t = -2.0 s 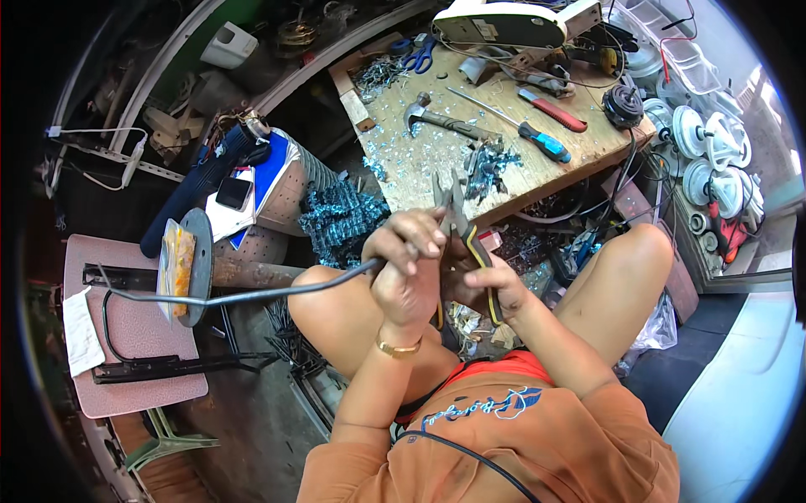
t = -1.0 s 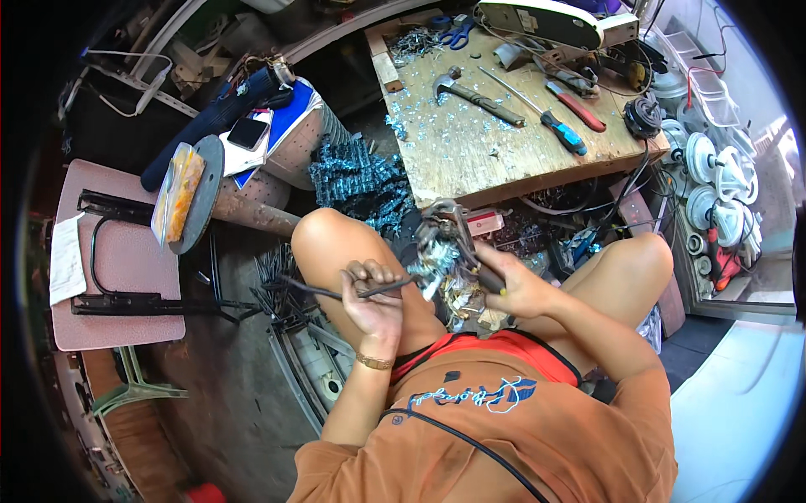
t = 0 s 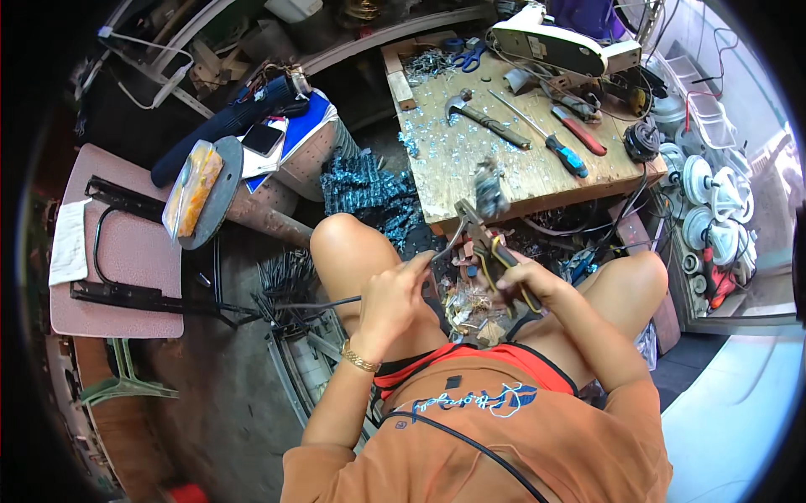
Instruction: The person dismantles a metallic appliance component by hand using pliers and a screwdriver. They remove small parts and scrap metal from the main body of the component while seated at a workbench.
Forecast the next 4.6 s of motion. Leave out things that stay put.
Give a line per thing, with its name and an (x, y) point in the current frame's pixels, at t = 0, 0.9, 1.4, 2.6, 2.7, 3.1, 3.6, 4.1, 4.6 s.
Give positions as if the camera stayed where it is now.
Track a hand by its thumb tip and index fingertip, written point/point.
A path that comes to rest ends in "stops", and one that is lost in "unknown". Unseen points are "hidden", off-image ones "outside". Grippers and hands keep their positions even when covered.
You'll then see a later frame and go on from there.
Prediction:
yellow and black handled pliers: (491, 251) (464, 252) (444, 243) (492, 165) (496, 158) stops
long dark cable: (353, 299) (385, 281) (390, 339) (111, 266) (153, 181) (431, 159) (401, 158) (390, 189) (389, 204)
metal component with bluish fragments: (489, 189) (457, 188) (444, 173) (458, 146) stops
left hand: (422, 275)/(428, 258) (399, 277)/(404, 254) (397, 281)/(425, 261) unknown
right hand: (503, 286)/(479, 262) (470, 271)/(446, 265) (454, 269)/(430, 256) (484, 150)/(499, 127) (443, 131)/(429, 113) (485, 189)/(481, 184) (452, 214)/(436, 198) (451, 247)/(436, 210) (454, 276)/(436, 267)

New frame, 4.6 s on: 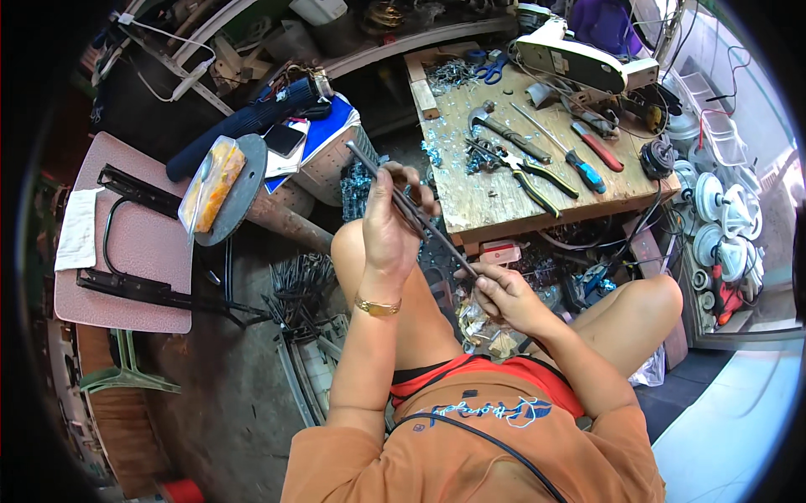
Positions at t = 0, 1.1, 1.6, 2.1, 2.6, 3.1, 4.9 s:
long dark cable: (416, 213) (483, 255) (532, 279) (531, 272) (503, 288) (483, 260) hidden
left hand: (368, 171)/(394, 171) (453, 224)/(469, 230) (497, 268)/(509, 263) (525, 298)/(518, 294) (501, 309)/(506, 315) (498, 262)/(500, 269) (303, 309)/(286, 311)
right hand: (476, 286)/(458, 278) (518, 228)/(517, 269) (619, 204)/(585, 218) (575, 179)/(558, 212) (532, 266)/(529, 252) (494, 262)/(494, 251) unknown

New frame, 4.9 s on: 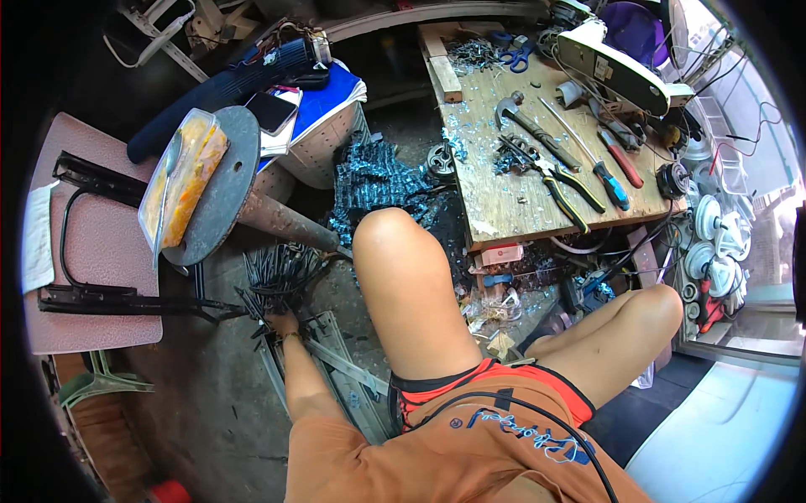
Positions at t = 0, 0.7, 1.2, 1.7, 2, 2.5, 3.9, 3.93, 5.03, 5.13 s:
yellow and black handled pliers: (552, 177) (552, 177) (552, 177) (548, 180) (550, 184) (577, 182) (559, 196) (559, 196) (570, 184) (570, 177)
metal component with bluish fragments: (514, 156) (514, 156) (514, 156) (515, 166) (505, 126) (514, 129) (514, 151) (512, 151) (537, 125) (527, 136)
left hand: (286, 304)/(267, 307) (273, 306)/(260, 303) (508, 145)/(480, 102) (509, 160)/(503, 149) (491, 105)/(497, 109) (506, 107)/(511, 100) (510, 113)/(536, 135) (507, 113)/(532, 133) (557, 136)/(541, 111) (538, 119)/(528, 113)

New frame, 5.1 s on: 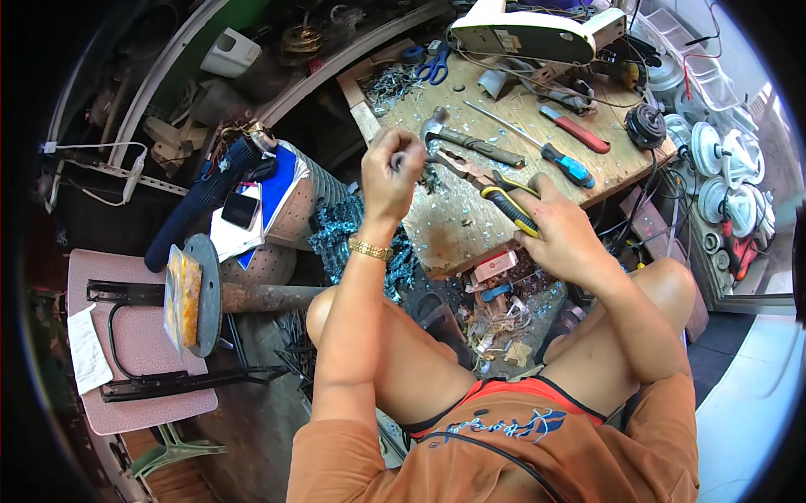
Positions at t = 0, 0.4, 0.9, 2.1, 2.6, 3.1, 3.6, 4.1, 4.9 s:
yellow and black handled pliers: (492, 186) (496, 211) (473, 229) (487, 231) (505, 209) (497, 194) (497, 201) (504, 205) (506, 174)
metal component with bluish fragments: (421, 170) (415, 184) (418, 190) (429, 202) (424, 169) (438, 162) (436, 165) (429, 161) (407, 167)
left hand: (421, 149)/(415, 144) (367, 147)/(387, 157) (377, 152)/(396, 152) (429, 157)/(440, 181) (396, 140)/(418, 149) (411, 139)/(424, 149) (420, 146)/(437, 154) (412, 146)/(423, 150) (385, 151)/(423, 155)
right hand: (529, 234)/(514, 200) (511, 260)/(500, 239) (492, 284)/(482, 261) (520, 266)/(502, 241) (523, 257)/(516, 229) (532, 224)/(520, 205) (528, 238)/(523, 222) (517, 251)/(510, 231) (513, 222)/(512, 201)

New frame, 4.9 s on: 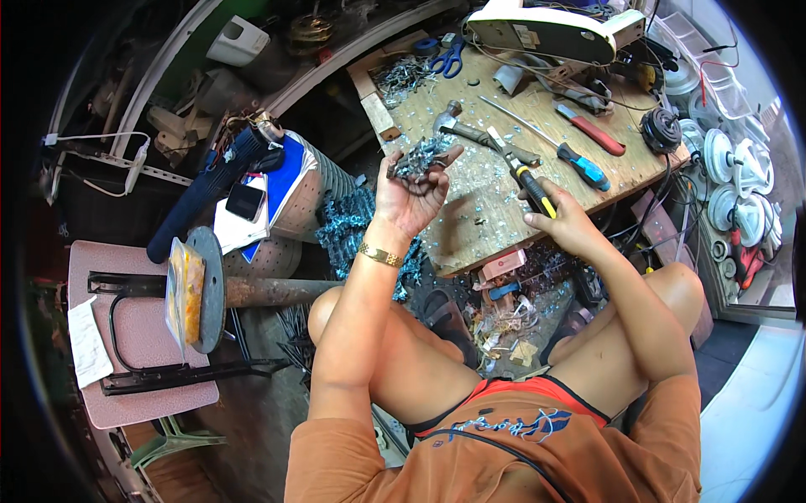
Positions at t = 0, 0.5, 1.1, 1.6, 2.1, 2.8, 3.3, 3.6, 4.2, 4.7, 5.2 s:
yellow and black handled pliers: (521, 174) (525, 174) (524, 183) (511, 191) (499, 210) (491, 259) (504, 225) (502, 226) (497, 236) (505, 215) (507, 214)
metal component with bluish fragments: (419, 163) (423, 163) (434, 161) (442, 165) (436, 166) (390, 149) (438, 170) (448, 186) (446, 196) stops
left hand: (396, 146)/(436, 151) (394, 144)/(429, 141) (411, 135)/(417, 128) (451, 153)/(444, 142) (448, 156)/(443, 144) (359, 124)/(389, 116) (436, 147)/(452, 141) (462, 180)/(467, 164) (451, 175)/(462, 170) (440, 156)/(458, 159) (445, 159)/(466, 178)
right hand: (527, 223)/(526, 201) (553, 213)/(540, 183) (560, 219)/(539, 189) (557, 216)/(534, 193) (530, 238)/(523, 221) (533, 272)/(513, 252) (528, 277)/(506, 244) (529, 272)/(512, 241) (523, 274)/(516, 260) (538, 237)/(526, 222) (540, 237)/(529, 220)

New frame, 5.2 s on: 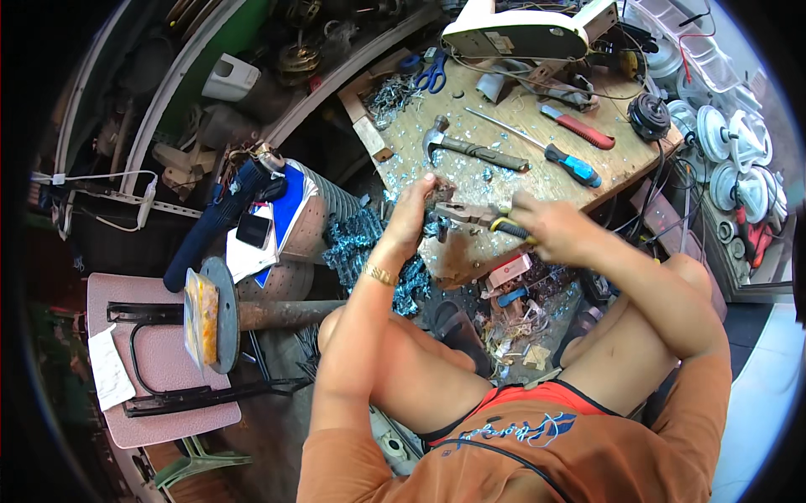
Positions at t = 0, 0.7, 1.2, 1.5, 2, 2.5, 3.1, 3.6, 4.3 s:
yellow and black handled pliers: (496, 221) (490, 244) (510, 206) (504, 213) (491, 233) (493, 248) (512, 212) (488, 203) (479, 233)
metal component with bluish fragments: (437, 209) (420, 202) (428, 200) (434, 201) (435, 206) (420, 203) (404, 179) (418, 173) (403, 174)
left hand: (430, 175)/(454, 191) (399, 162)/(441, 166) (411, 163)/(449, 172) (423, 164)/(450, 178) (427, 172)/(451, 186) (405, 165)/(439, 164) (372, 157)/(401, 154) (374, 155)/(393, 156) (378, 149)/(409, 151)
right hand: (532, 240)/(519, 225) (540, 284)/(530, 275) (547, 241)/(523, 214) (547, 236)/(522, 214) (527, 262)/(520, 253) (540, 289)/(525, 277) (542, 244)/(530, 220) (522, 232)/(511, 208) (503, 275)/(502, 262)

